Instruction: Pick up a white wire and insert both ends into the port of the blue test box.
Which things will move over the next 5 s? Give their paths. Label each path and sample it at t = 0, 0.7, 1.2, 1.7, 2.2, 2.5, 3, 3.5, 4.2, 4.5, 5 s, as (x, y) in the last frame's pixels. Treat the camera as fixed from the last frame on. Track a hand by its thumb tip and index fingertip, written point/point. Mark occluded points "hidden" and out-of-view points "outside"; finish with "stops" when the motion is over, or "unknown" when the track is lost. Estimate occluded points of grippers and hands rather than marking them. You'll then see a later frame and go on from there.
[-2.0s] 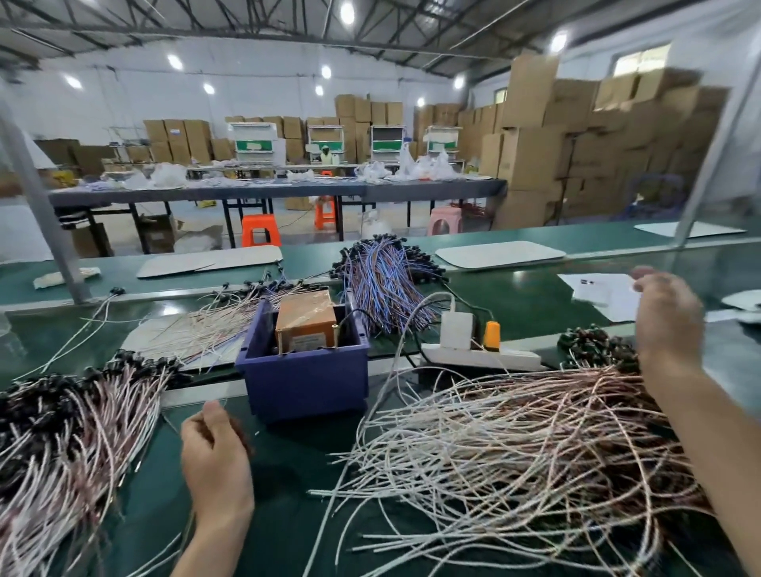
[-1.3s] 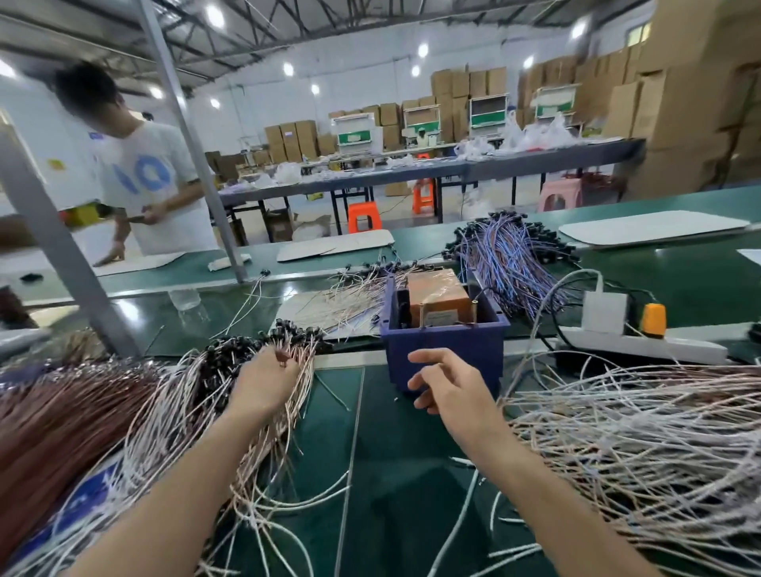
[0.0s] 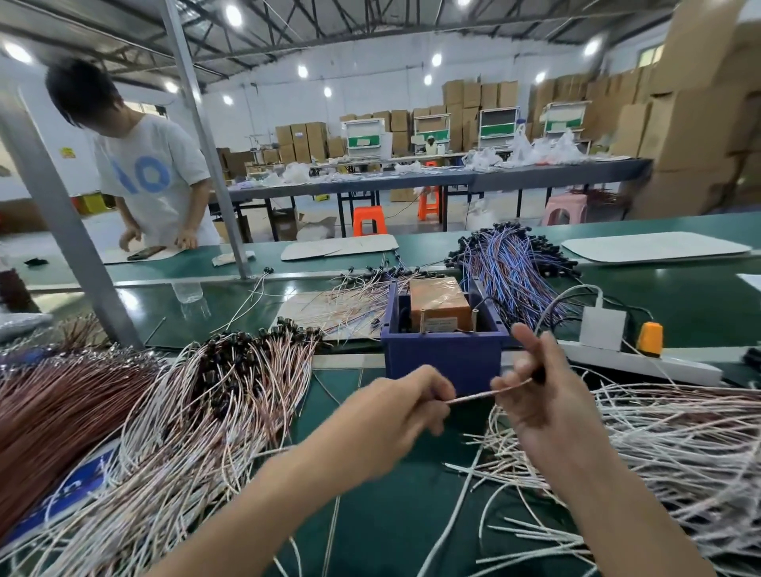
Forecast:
white and brown wire with black indicator light: (487, 394) (434, 342) (437, 395) (442, 407) (441, 411) (438, 423) (436, 426) (440, 428) stops
left hand: (446, 404)/(459, 396) (387, 341)/(396, 338) (376, 354)/(395, 374) (373, 375)/(373, 413) (379, 373)/(378, 413) (387, 370)/(388, 409) (382, 375)/(381, 403) (391, 370)/(389, 399) stops
right hand: (542, 332)/(504, 326) (464, 391)/(444, 390) (468, 386)/(453, 382) (484, 374)/(467, 363) (489, 362)/(488, 361) (481, 366)/(481, 366) stops

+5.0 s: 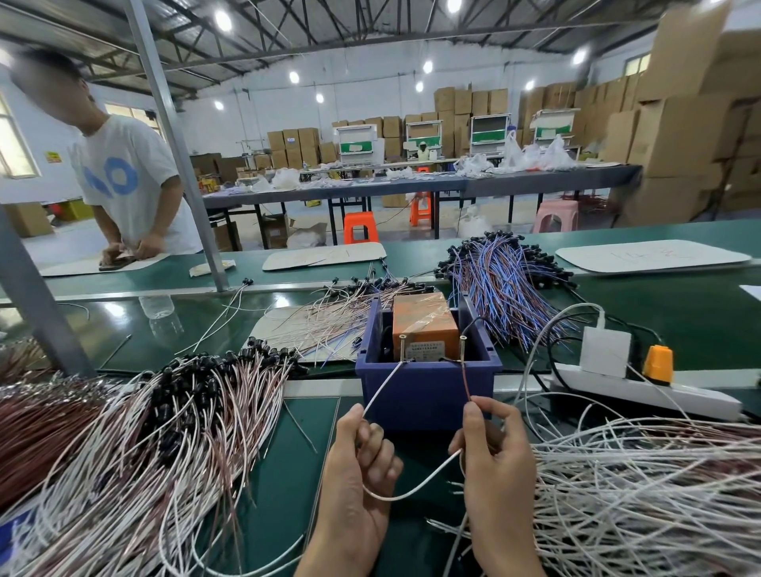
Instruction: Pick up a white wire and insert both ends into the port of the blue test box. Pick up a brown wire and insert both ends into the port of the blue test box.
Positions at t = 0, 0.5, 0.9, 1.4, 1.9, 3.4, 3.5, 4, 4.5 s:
white and brown wire with black indicator light: (424, 482) (426, 480) (425, 479) (426, 478) (425, 478) (387, 398) (373, 414) (373, 349) hidden
left hand: (365, 405)/(365, 439) (365, 406)/(366, 440) (362, 405)/(363, 438) (362, 405)/(363, 439) (359, 404)/(361, 438) (499, 440)/(504, 375) (482, 433)/(484, 366) (297, 306)/(304, 306) (341, 266)/(336, 238)
right hand: (470, 405)/(467, 404) (476, 403)/(472, 403) (478, 403)/(473, 402) (478, 403)/(473, 402) (479, 403)/(474, 402) (527, 342)/(488, 343) (527, 315)/(493, 316) (500, 283)/(480, 271) (502, 288)/(490, 277)

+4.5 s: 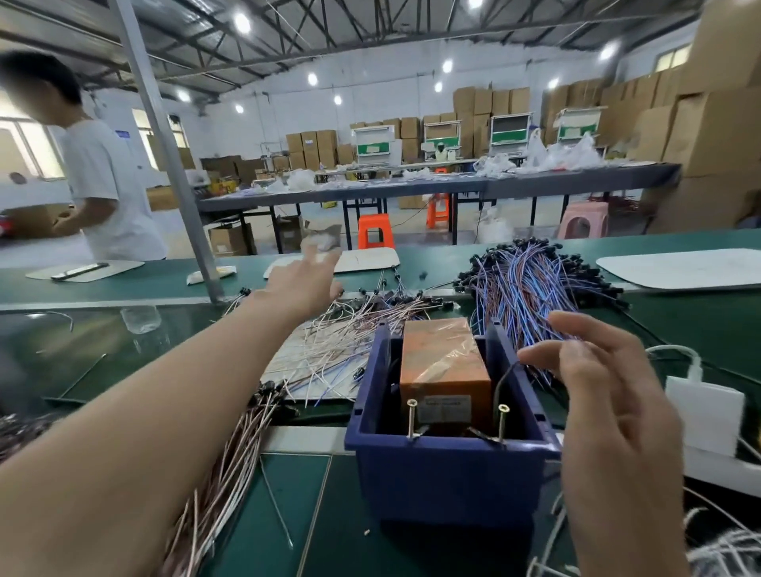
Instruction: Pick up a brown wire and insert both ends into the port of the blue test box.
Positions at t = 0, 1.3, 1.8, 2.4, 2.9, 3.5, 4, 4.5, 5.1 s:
white and brown wire with black indicator light: hidden (222, 308) (454, 480) (397, 509) (396, 489) (459, 487) (465, 528) (460, 525) (460, 521)
left hand: (340, 282)/(335, 248) (233, 329)/(234, 342) (375, 527)/(384, 513) (386, 544)/(362, 514) (336, 534)/(337, 535) (348, 459)/(363, 472) (376, 503)/(398, 564) (403, 512)/outside (422, 518)/outside
right hand: (572, 340)/(551, 322) (443, 360)/(420, 338) (560, 336)/(522, 325) outside outside/(451, 555) (538, 562)/(490, 527) (535, 551)/(493, 543) (529, 516)/(479, 511) (509, 492)/(469, 500)

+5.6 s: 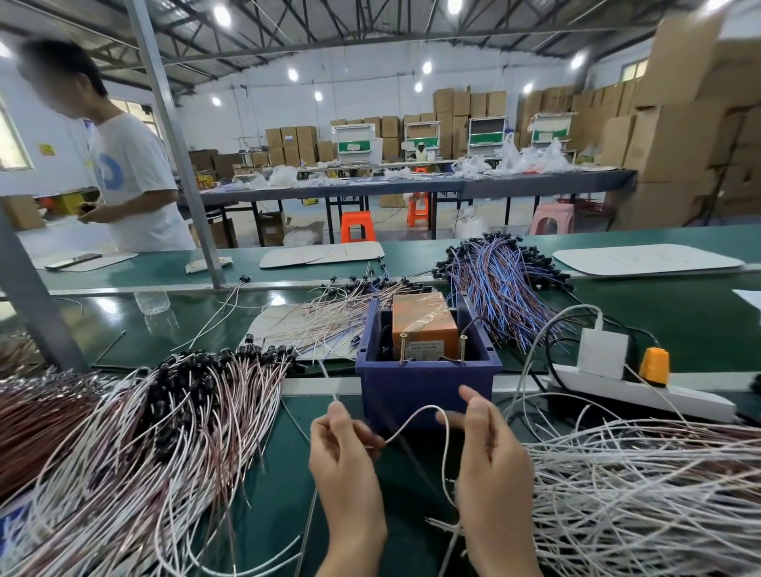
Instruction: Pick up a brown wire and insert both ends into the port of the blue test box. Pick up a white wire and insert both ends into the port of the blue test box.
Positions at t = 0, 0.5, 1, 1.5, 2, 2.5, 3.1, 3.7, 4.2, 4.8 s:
white and brown wire with black indicator light: (419, 412) (510, 427) outside hidden hidden hidden hidden hidden hidden hidden
white and brown wire with black indicator light: hidden hidden hidden hidden hidden hidden (278, 326) (440, 443) (405, 414) (428, 372)
left hand: (333, 403)/(358, 428) (362, 406)/(375, 426) (376, 409)/(383, 419) (392, 413)/(401, 426) (258, 382)/(257, 398) (253, 375)/(249, 392) (285, 327)/(287, 331) (414, 432)/(409, 426) (390, 405)/(402, 396) (360, 372)/(398, 363)
right hand: (479, 403)/(458, 385) outside outside (661, 297)/(640, 278) (375, 434)/(354, 434) (385, 431)/(362, 426) (445, 371)/(422, 359) (504, 369)/(486, 366) (400, 411)/(374, 438) (491, 386)/(465, 386)

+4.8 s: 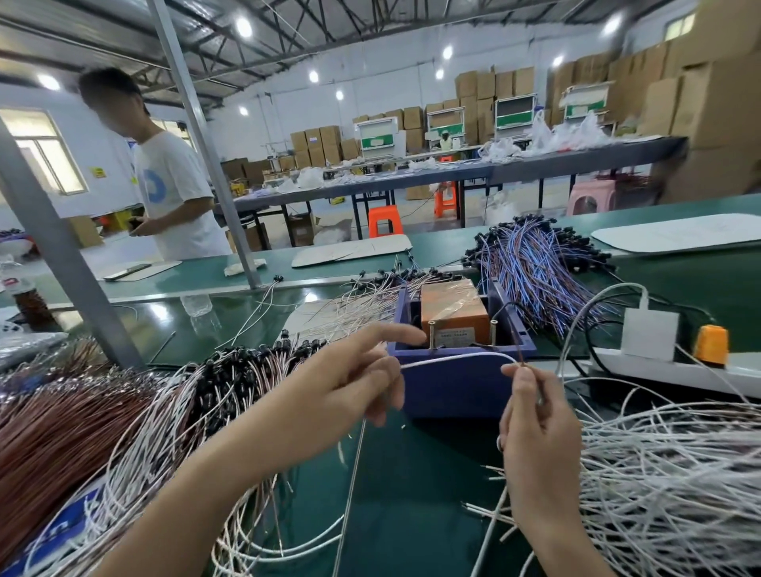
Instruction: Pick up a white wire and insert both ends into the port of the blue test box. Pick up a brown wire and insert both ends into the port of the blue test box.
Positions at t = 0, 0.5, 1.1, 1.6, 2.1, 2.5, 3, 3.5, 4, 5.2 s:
white and brown wire with black indicator light: (458, 357) (456, 360) (448, 396) (452, 388) (450, 386) (450, 386) (437, 384) (519, 372) outside hidden
left hand: (389, 359)/(426, 348) (385, 346)/(401, 361) (392, 384)/(405, 403) (395, 372)/(407, 386) (391, 370)/(404, 387) (391, 370)/(404, 387) (326, 365)/(342, 381) (361, 379)/(371, 397) (482, 446)/(495, 462) (308, 390)/(294, 398)
right hand: (524, 369)/(497, 370) (519, 379)/(493, 379) (517, 382)/(491, 378) (514, 382)/(487, 379) (511, 382)/(487, 376) (511, 382)/(485, 379) (537, 375)/(517, 356) outside outside (392, 411)/(373, 405)

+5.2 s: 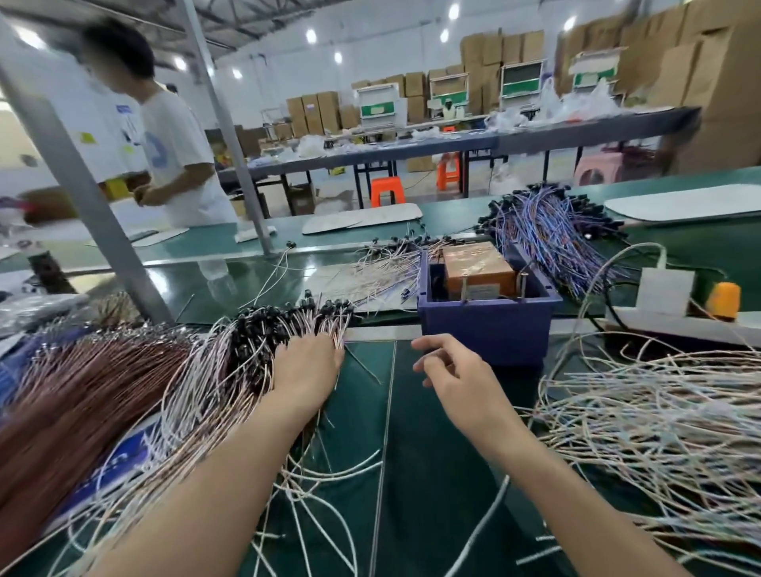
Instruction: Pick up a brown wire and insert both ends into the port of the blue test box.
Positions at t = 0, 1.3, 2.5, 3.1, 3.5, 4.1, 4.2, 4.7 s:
white and brown wire with black indicator light: hidden (468, 359) (472, 342) (487, 351) (484, 326) (477, 351) stops
left hand: (339, 342)/(324, 350) (467, 346)/(463, 348) (391, 287)/(416, 311) (385, 310)/(403, 319) (393, 261)/(404, 280) (423, 292)/(421, 308) (425, 293)/(423, 308) (432, 293)/(428, 312)
right hand: (427, 356)/(410, 350) (469, 349)/(445, 341) (506, 340)/(492, 326) (556, 330)/(544, 317) (554, 302)/(546, 285) (547, 305)/(545, 311) (546, 306)/(544, 311) (535, 307)/(534, 314)

